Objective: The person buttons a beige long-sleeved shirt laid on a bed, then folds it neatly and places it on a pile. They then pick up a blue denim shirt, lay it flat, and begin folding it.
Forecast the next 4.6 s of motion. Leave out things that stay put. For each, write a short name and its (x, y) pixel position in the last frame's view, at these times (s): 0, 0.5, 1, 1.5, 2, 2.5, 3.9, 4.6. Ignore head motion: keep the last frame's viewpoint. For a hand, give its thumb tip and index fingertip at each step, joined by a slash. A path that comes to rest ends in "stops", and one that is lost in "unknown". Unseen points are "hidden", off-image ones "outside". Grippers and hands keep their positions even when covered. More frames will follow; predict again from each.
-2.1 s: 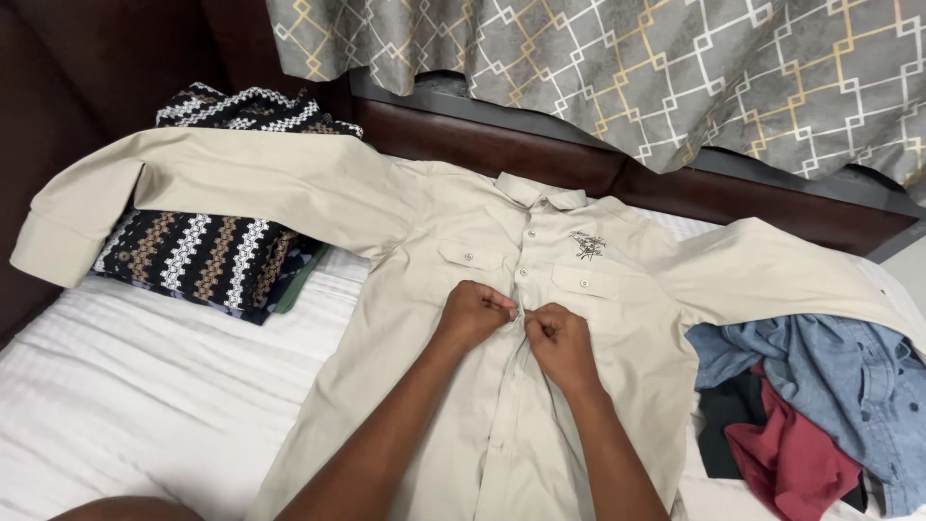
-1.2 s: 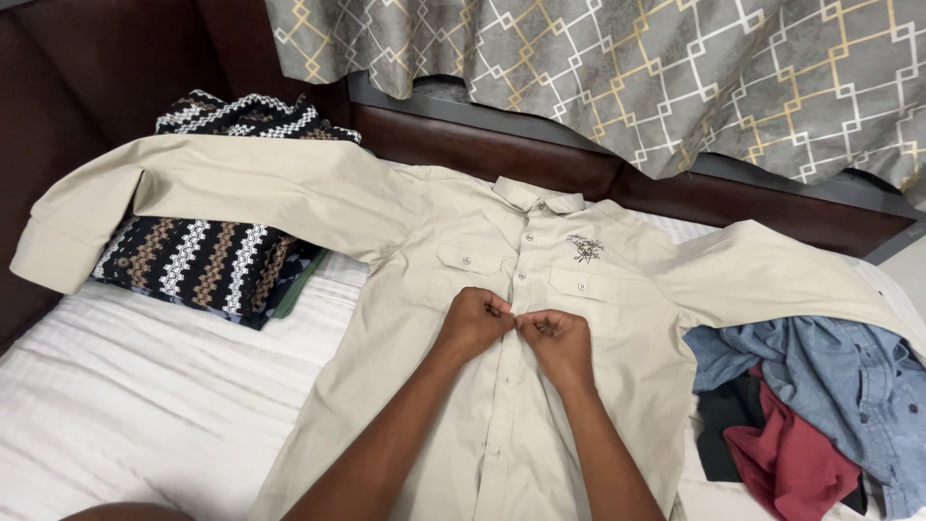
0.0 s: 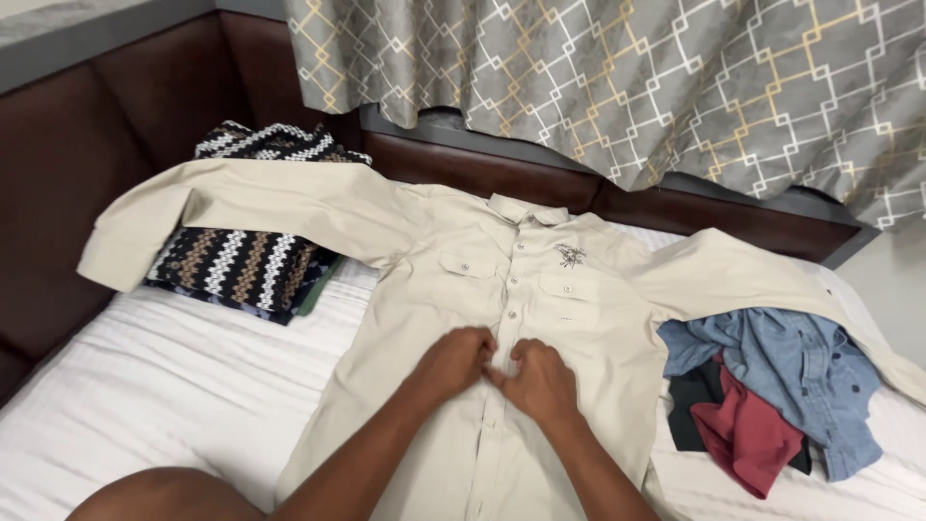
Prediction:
left hand: (485, 356)/(489, 355) (488, 373)/(492, 362) (502, 381)/(499, 373) (502, 374)/(498, 372) (503, 378)/(501, 377) stops
right hand: (489, 376)/(515, 362) (507, 399)/(518, 385) (521, 377)/(528, 381) (525, 374)/(534, 372) (525, 375)/(525, 375) (516, 382)/(515, 385) (516, 378)/(507, 382) (516, 381)/(508, 380)

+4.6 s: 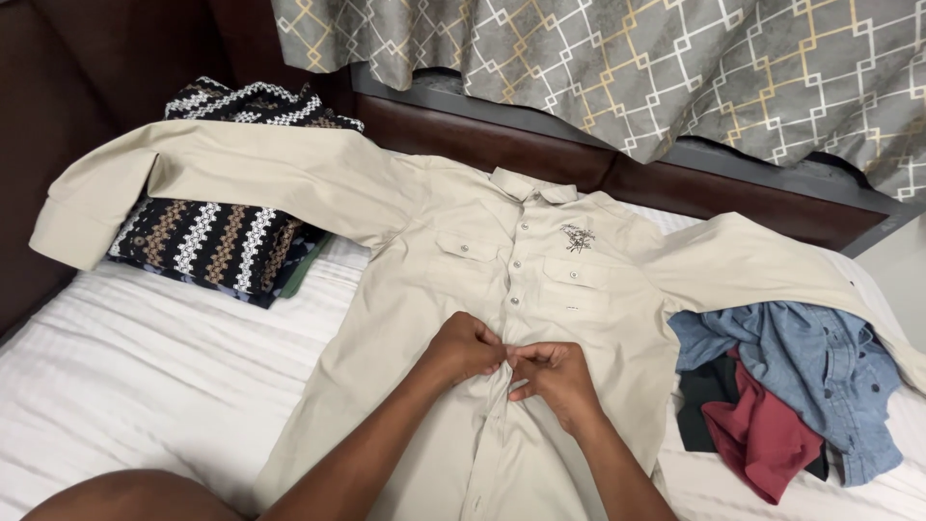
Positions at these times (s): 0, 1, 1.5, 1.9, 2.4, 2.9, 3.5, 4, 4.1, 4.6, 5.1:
beige long-sleeved shirt: (512, 327) (511, 329) (509, 327) (509, 326) (522, 305) (513, 308) (510, 313) (512, 317) stops
left hand: (504, 353)/(496, 355) (504, 356)/(492, 349) (473, 324)/(454, 318) (373, 301)/(343, 307) (380, 225)/(378, 209) (474, 326)/(484, 325) (493, 354)/(505, 347) (490, 360)/(492, 357) (492, 359)/(491, 355) (494, 360)/(494, 357) (507, 365)/(496, 355)
right hand: (514, 355)/(506, 354) (518, 364)/(513, 358) (581, 338)/(597, 358) (636, 374)/(672, 375) (675, 289)/(674, 282) (660, 381)/(679, 365) (520, 344)/(535, 359) (497, 380)/(529, 359) (502, 385)/(525, 374) (528, 372)/(535, 366) (523, 364)/(525, 367)

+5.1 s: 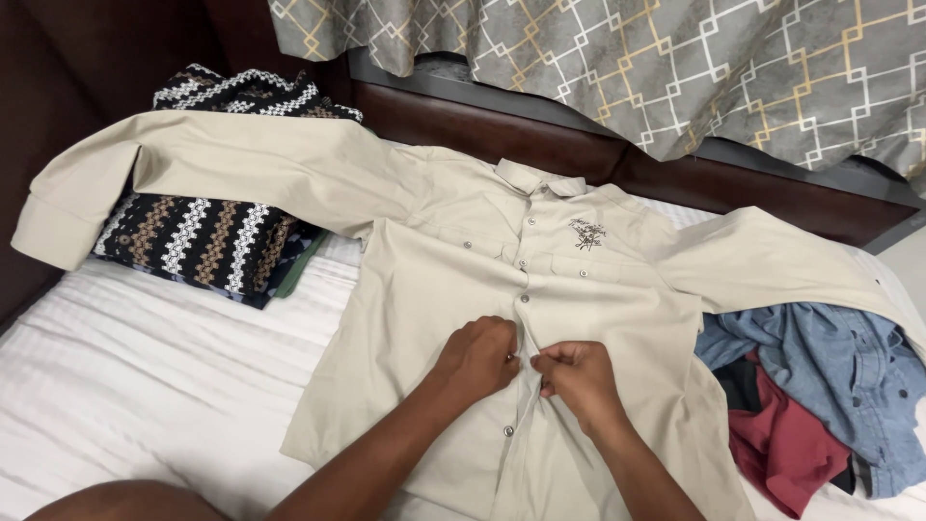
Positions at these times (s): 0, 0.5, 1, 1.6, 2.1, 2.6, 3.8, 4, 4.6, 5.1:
left hand: (514, 361)/(503, 351) (517, 362)/(506, 356) (510, 355)/(510, 356) (508, 355)/(505, 345) (510, 353)/(503, 350) (511, 360)/(503, 353) (484, 405)/(504, 417) (505, 429)/(503, 424) (458, 483)/(422, 453) (404, 464)/(429, 448)
right hand: (531, 360)/(533, 363) (530, 356)/(528, 357) (526, 361)/(523, 360) (526, 359)/(518, 360) (519, 363)/(515, 359) (532, 367)/(526, 369) (521, 433)/(547, 434) (529, 434)/(551, 442) (502, 405)/(523, 421) (465, 457)/(470, 449)

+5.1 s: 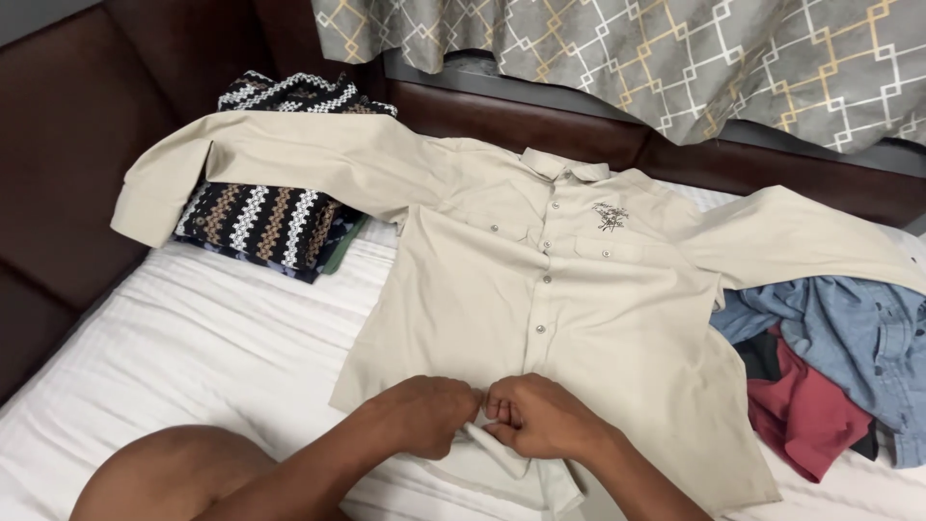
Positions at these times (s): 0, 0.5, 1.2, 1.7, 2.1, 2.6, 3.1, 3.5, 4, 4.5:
left hand: (439, 434)/(462, 422) (454, 450)/(472, 431) (507, 386)/(521, 384) (527, 423)/(519, 409) (535, 420)/(525, 400) (534, 414)/(527, 406) (531, 409)/(528, 403) (530, 402)/(530, 394) stops
right hand: (496, 430)/(502, 423) (505, 426)/(502, 429) (524, 401)/(542, 405) (552, 401)/(553, 402) (554, 420)/(558, 423) (553, 420)/(559, 418) (546, 410)/(538, 409) (545, 413)/(537, 409) (555, 403)/(540, 408) (546, 403)/(542, 405)

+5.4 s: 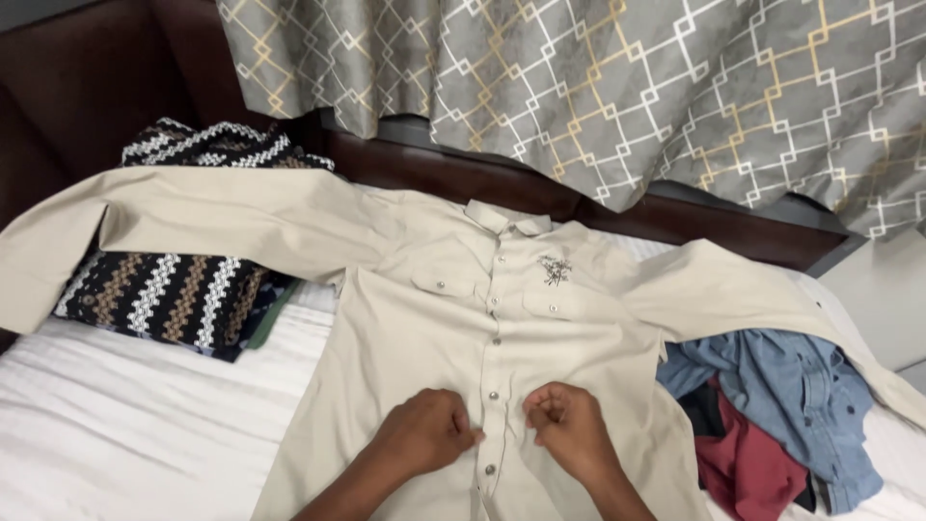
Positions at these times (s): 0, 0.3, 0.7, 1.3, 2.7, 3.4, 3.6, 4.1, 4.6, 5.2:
beige long-sleeved shirt: (496, 357) (496, 357) (490, 341) (489, 305) (474, 178) (591, 31) (540, 123) (543, 209) (570, 158) (621, 196)
left hand: (481, 444)/(452, 440) (426, 323)/(416, 330) (414, 225)/(403, 187) (393, 194)/(387, 176) outside outside outside outside unknown
right hand: (532, 413)/(525, 412) (579, 337)/(572, 342) (593, 260)/(610, 232) (605, 225)/(614, 211) outside outside outside outside outside outside

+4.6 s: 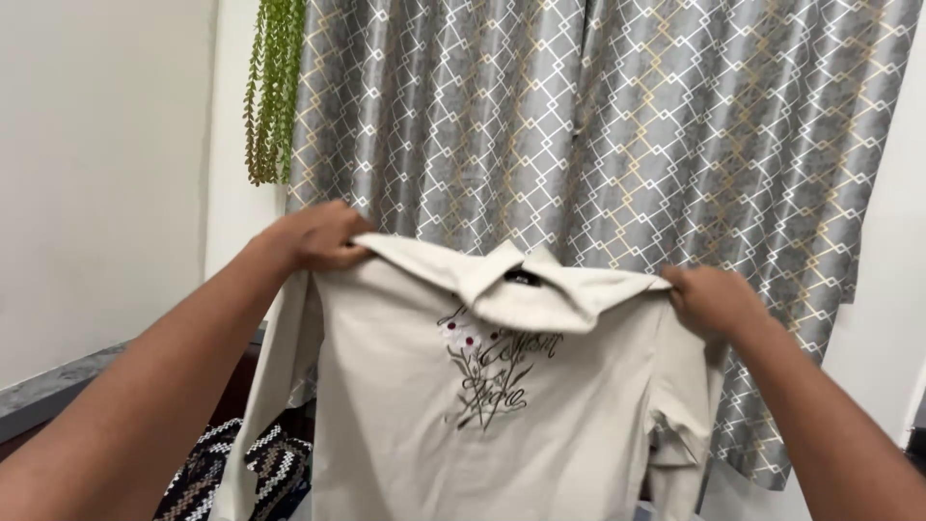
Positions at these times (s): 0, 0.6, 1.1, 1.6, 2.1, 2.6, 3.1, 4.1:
beige long-sleeved shirt: (485, 405) (514, 421) (562, 391) outside outside outside outside outside
bundle of blue denim, red and dark clothes: (631, 499) (631, 499) (631, 499) (631, 499) (631, 499) (631, 499) (631, 499) outside
left hand: (368, 243)/(352, 246) (432, 269)/(415, 276) (429, 329)/(422, 359) outside outside (288, 496)/(275, 494) outside/(418, 517) outside
right hand: (673, 290)/(664, 286) (689, 333)/(662, 351) (602, 261)/(616, 265) (390, 458)/(409, 426) (391, 500)/(408, 476) outside outside outside

